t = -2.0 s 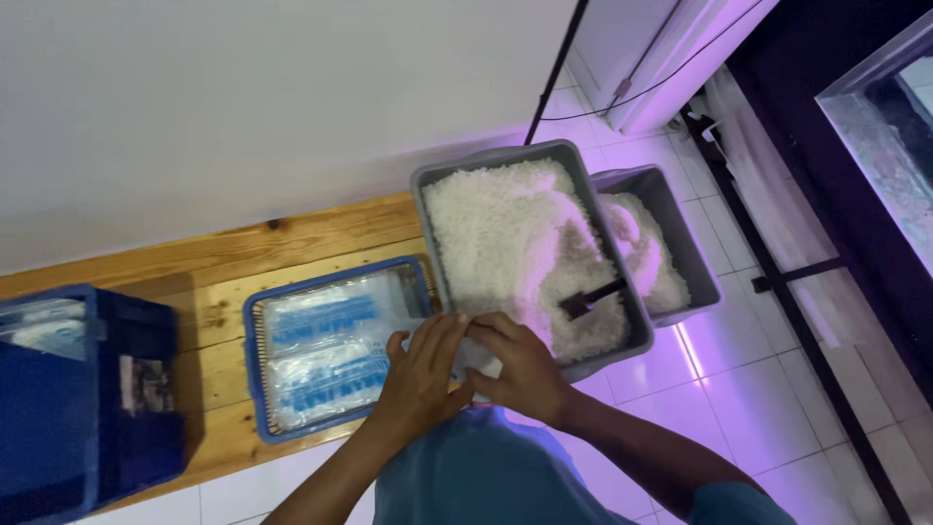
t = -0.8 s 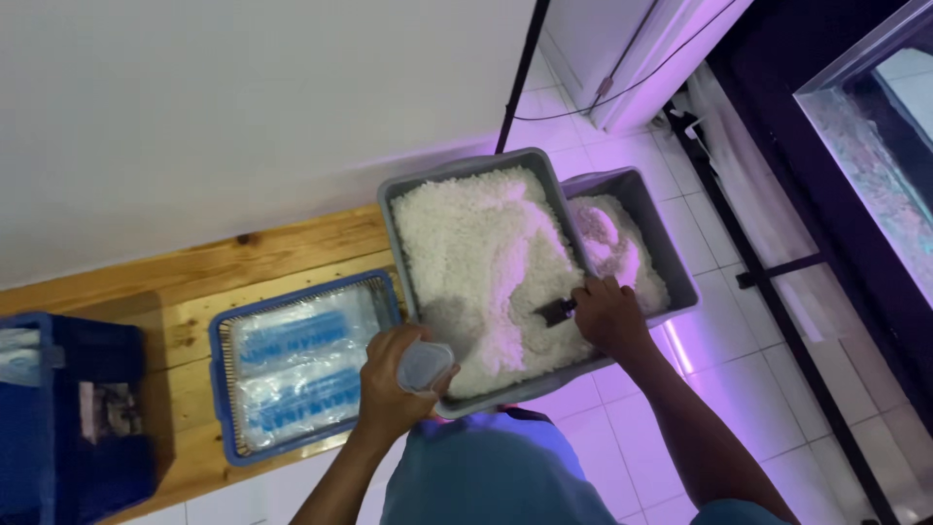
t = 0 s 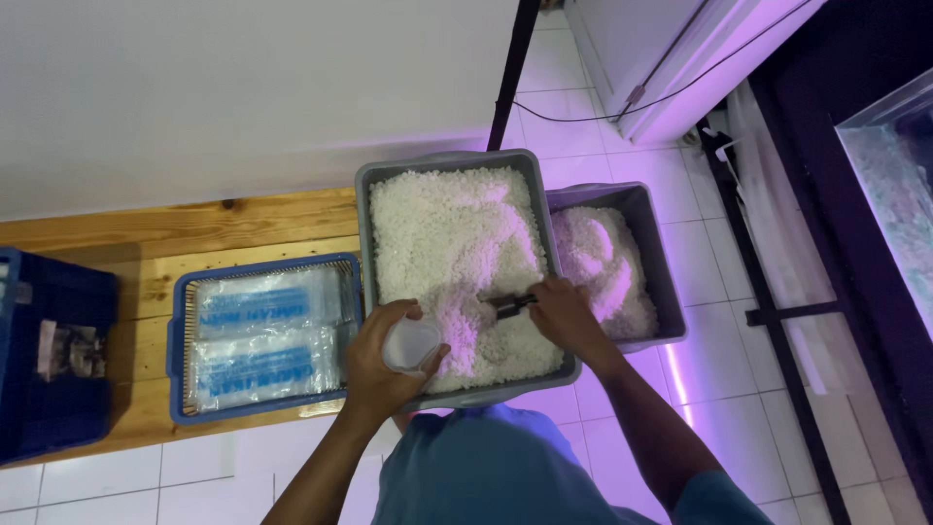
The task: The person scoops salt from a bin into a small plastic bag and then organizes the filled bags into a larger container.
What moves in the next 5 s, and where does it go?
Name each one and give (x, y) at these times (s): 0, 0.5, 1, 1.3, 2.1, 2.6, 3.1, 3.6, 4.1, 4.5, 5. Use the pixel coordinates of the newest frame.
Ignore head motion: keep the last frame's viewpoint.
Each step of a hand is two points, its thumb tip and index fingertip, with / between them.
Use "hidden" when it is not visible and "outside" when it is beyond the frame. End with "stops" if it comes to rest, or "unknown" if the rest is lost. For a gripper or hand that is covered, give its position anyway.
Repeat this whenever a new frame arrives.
clear plastic bag with blue print: (413, 346) (469, 320) (441, 313) (420, 324) (433, 325) (451, 322) (449, 317) (449, 321) (452, 317) (445, 322) (454, 311)
black scoop: (507, 306) (534, 275) (474, 295) (538, 311) (510, 318) (480, 302) (532, 287) (496, 316) (503, 291) (471, 304) (535, 289)
left hand: (446, 345)/(418, 314) (484, 332)/(464, 291) (468, 327)/(442, 277) (446, 332)/(416, 287) (463, 351)/(429, 295) (473, 343)/(443, 289) (467, 340)/(437, 289) (468, 343)/(437, 291) (470, 346)/(438, 292) (469, 337)/(436, 289) (482, 348)/(440, 267)
right hand: (530, 312)/(530, 296) (580, 274)/(569, 256) (522, 297)/(508, 278) (573, 317)/(576, 306) (537, 329)/(539, 315) (521, 306)/(518, 291) (581, 302)/(575, 277) (517, 317)/(525, 308) (552, 292)/(545, 266) (516, 306)/(501, 292) (572, 297)/(571, 278)

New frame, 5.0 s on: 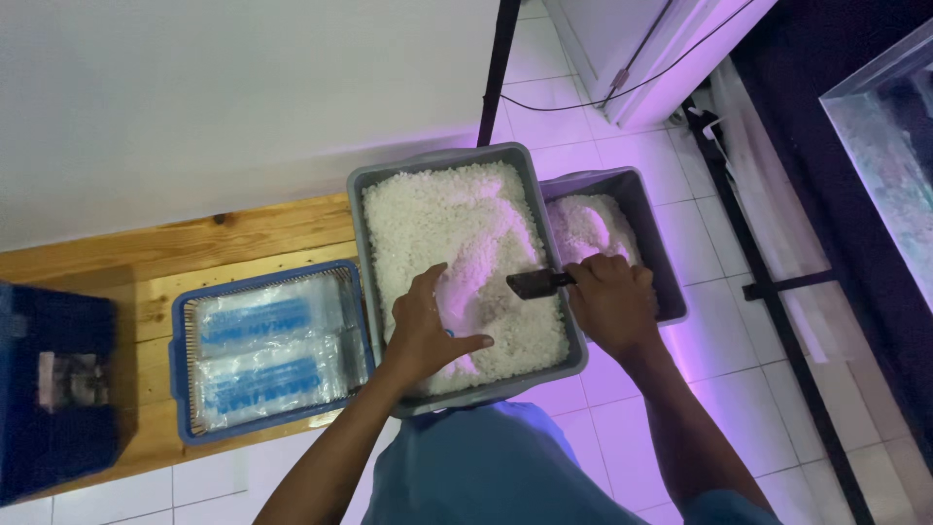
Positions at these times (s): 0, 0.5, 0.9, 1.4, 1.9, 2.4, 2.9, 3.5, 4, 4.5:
clear plastic bag with blue print: (458, 311) (439, 344) (437, 344) (444, 346) (438, 340) (460, 317) (457, 314) (454, 316) (462, 315) (456, 311)
black scoop: (536, 283) (530, 310) (526, 307) (547, 310) (508, 323) (528, 284) (528, 291) (498, 331) (516, 285) (541, 302)
left hand: (488, 346)/(440, 268) (456, 316)/(437, 266) (419, 301)/(437, 260) (435, 317)/(434, 281) (459, 357)/(433, 310) (476, 346)/(448, 293) stops
right hand: (574, 287)/(571, 269) (559, 316)/(558, 299) (555, 314)/(553, 298) (569, 314)/(575, 306) (535, 329)/(535, 317) (568, 291)/(564, 269) (571, 300)/(567, 273) (520, 336)/(519, 325) (558, 292)/(549, 267) (574, 309)/(578, 295)

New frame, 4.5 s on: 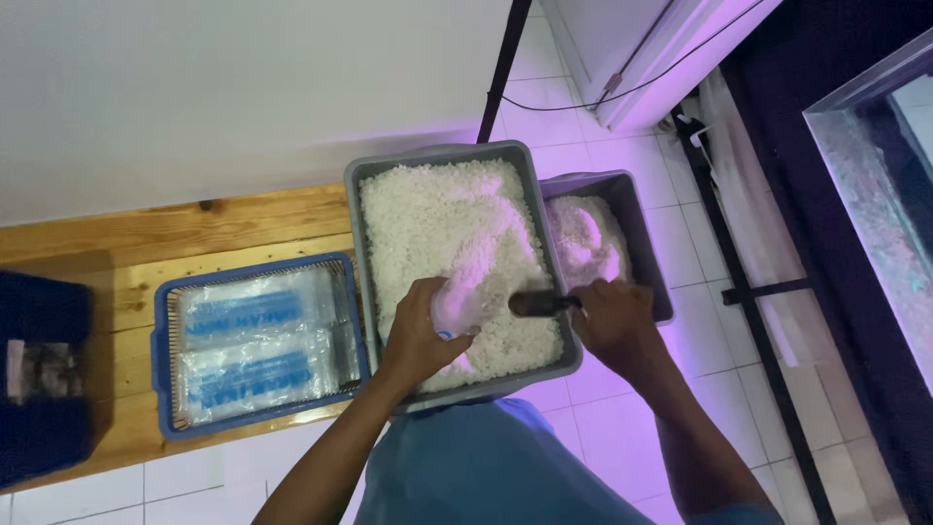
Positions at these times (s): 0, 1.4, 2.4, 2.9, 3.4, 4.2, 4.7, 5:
clear plastic bag with blue print: (456, 309) (456, 323) (438, 336) (454, 326) (455, 325) (461, 320) (462, 320) (455, 324)
black scoop: (539, 303) (480, 306) (536, 358) (535, 314) (479, 307) (501, 315) (506, 296) (490, 305)
left hand: (475, 338)/(448, 289) (474, 338)/(451, 295) (462, 350)/(430, 309) (469, 344)/(442, 303) stops
right hand: (572, 311)/(576, 297) (517, 304)/(505, 292) (553, 355)/(558, 349) (570, 318)/(564, 303) (517, 302)/(506, 291) (519, 319)/(525, 310) (542, 302)/(541, 280) (550, 307)/(537, 296)

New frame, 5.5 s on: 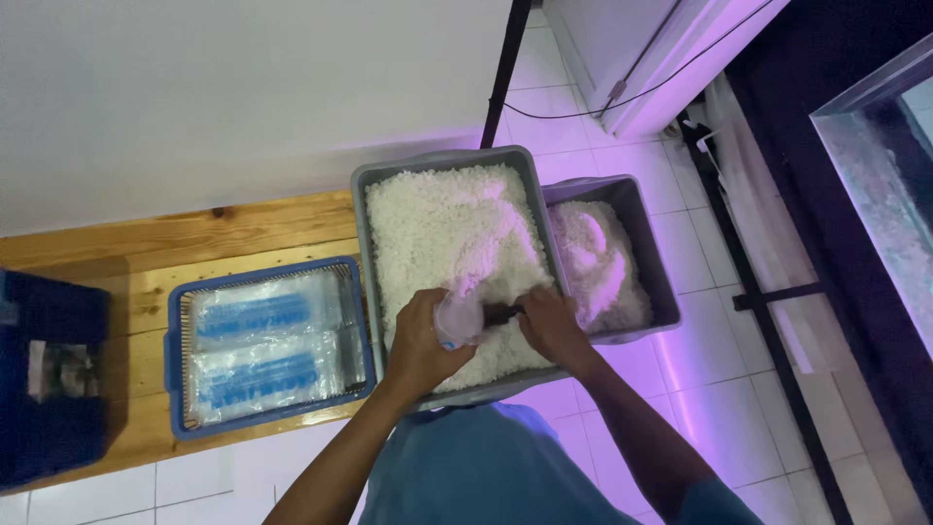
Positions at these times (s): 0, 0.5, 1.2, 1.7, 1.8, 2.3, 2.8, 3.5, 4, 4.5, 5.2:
black scoop: (499, 312) (533, 288) (539, 275) (518, 320) (526, 312) (481, 316) (523, 339) (531, 295) (517, 291) (489, 335) (495, 306)
right hand: (518, 318)/(518, 304) (567, 297)/(564, 276) (576, 277)/(576, 267) (541, 324)/(543, 312) (555, 319)/(553, 304) (522, 321)/(510, 307) (546, 345)/(550, 334) (568, 304)/(563, 282) (557, 301)/(557, 274) (499, 336)/(505, 327) (532, 316)/(528, 304)

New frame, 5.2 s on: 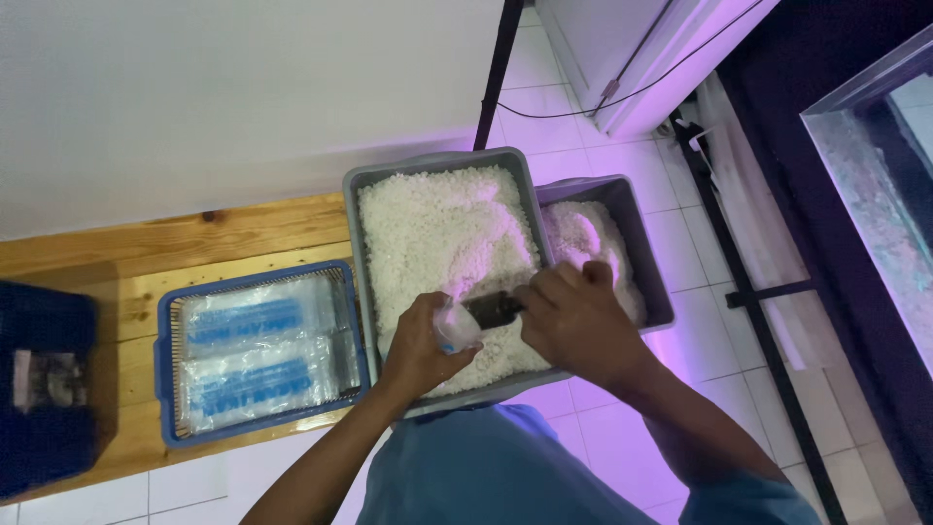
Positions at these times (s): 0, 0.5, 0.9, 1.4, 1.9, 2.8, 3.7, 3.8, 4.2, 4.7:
black scoop: (493, 309) (529, 299) (495, 323) (524, 293) (523, 299) (530, 303) (495, 325) (493, 327) (519, 313) (468, 353)
right hand: (529, 319)/(526, 307) (564, 304)/(564, 288) (506, 318)/(509, 309) (565, 297)/(562, 273) (565, 296)/(566, 289) (562, 302)/(567, 282) (504, 325)/(505, 310) (495, 324)/(500, 311) (546, 307)/(544, 293) (530, 325)/(507, 308)

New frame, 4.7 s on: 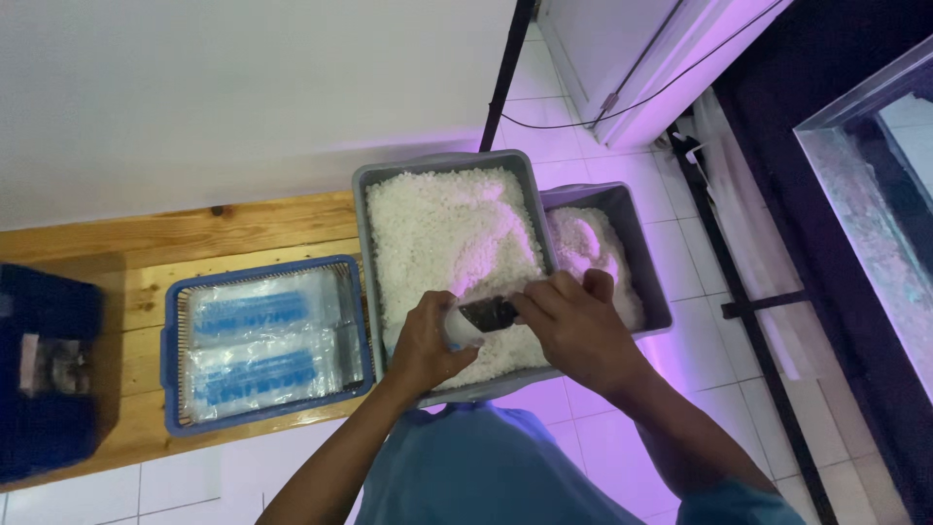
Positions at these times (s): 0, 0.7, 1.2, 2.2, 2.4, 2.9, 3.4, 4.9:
clear plastic bag with blue print: (462, 327) (421, 323) (468, 306) (463, 319) (455, 314) (483, 307) (456, 344) (459, 260)
black scoop: (490, 314) (541, 337) (597, 317) stops
left hand: (476, 348)/(452, 305) (448, 335)/(406, 297) (504, 326)/(441, 268) (466, 330)/(451, 298) (462, 327)/(447, 299) (484, 339)/(488, 286) (467, 316)/(463, 295) (484, 301)/(472, 259)
right hand: (535, 315)/(513, 298) (544, 346)/(541, 319) (467, 364)/(463, 349) (499, 309)/(503, 274) (497, 312)/(501, 285) (467, 347)/(466, 317) (468, 392)/(454, 353) (470, 331)/(463, 311)

